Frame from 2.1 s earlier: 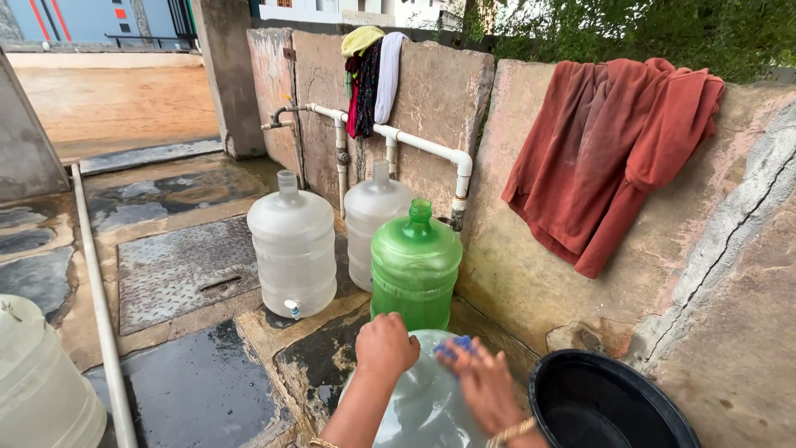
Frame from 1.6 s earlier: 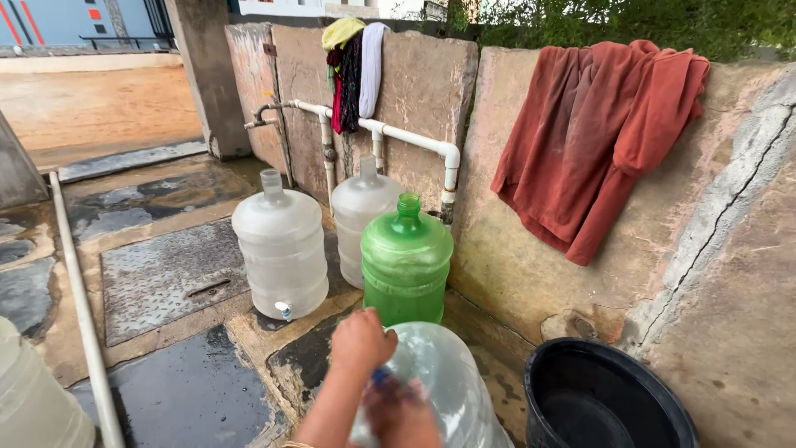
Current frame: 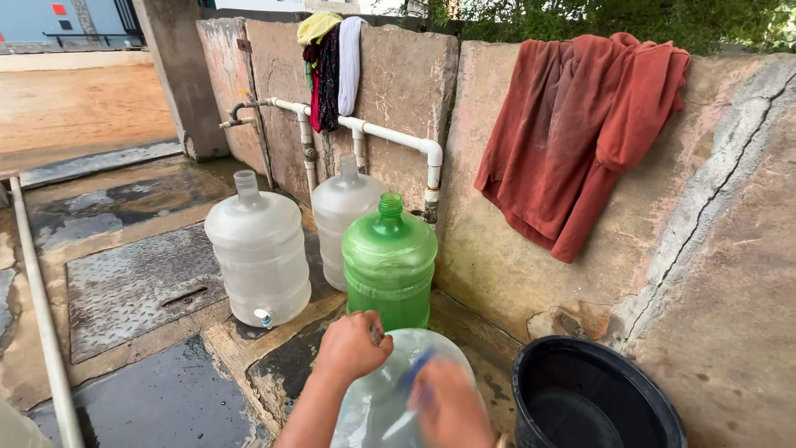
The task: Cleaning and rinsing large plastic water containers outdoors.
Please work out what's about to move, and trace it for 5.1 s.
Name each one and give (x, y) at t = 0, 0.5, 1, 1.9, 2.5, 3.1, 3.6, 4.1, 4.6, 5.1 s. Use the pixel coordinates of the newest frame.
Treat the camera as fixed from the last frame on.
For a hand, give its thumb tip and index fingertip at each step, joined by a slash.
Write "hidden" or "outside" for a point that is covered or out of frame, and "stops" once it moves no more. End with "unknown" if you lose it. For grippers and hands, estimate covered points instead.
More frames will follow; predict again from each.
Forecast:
blue scrub pad: (417, 373) (442, 389) (450, 405) (466, 434) outside hidden hidden (472, 431) (486, 443) (492, 444)
left hand: (389, 340)/(376, 336) (369, 337)/(361, 332) (356, 346)/(349, 340) (358, 350)/(351, 347) (349, 346)/(339, 341) (345, 347)/(335, 342) (334, 341)/(315, 341) (328, 351)/(304, 347) stops
right hand: (413, 403)/(417, 387) (435, 376)/(446, 348) unknown

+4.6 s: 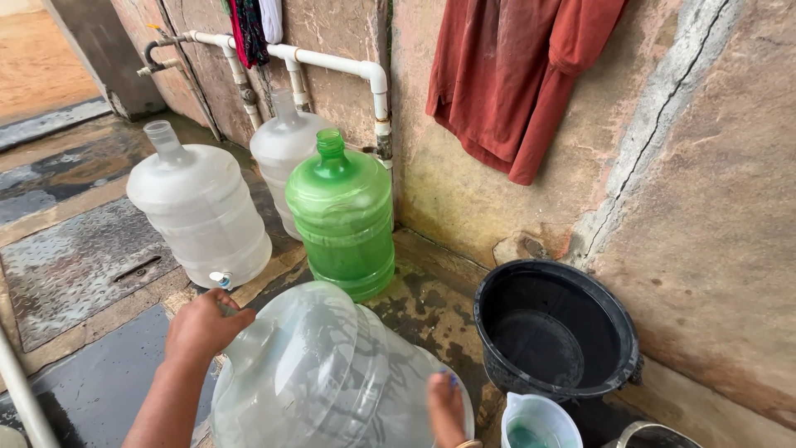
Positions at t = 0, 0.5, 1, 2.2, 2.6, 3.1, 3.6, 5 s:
blue scrub pad: (448, 382) (451, 384) (426, 375) (424, 367) (354, 397) (400, 356) (391, 381) (417, 324)
left hand: (252, 319)/(230, 316) (250, 320)/(227, 318) (248, 320)/(225, 320) (269, 331)/(243, 314) (271, 308)/(222, 286) (283, 303)/(236, 289) (276, 296)/(238, 293) (318, 306)/(289, 303)
right hand: (433, 379)/(444, 372) (438, 379)/(455, 375) (400, 392)/(425, 371) (443, 352)/(422, 347) (352, 422)/(368, 391) (393, 375)/(407, 338) (360, 421)/(394, 365) (432, 338)/(402, 315)

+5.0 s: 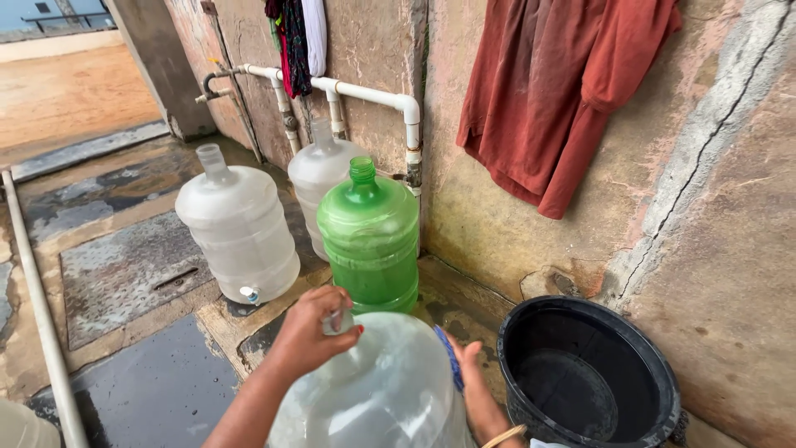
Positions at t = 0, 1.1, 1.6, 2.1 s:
blue scrub pad: (449, 357) (412, 408) (399, 419) (452, 404)
left hand: (356, 332)/(330, 327) (310, 312)/(286, 314) (300, 318)/(275, 320) (331, 314)/(300, 313)
right hand: (465, 372)/(434, 346) (397, 428)/(408, 395) (389, 425)/(396, 404) (463, 369)/(464, 379)

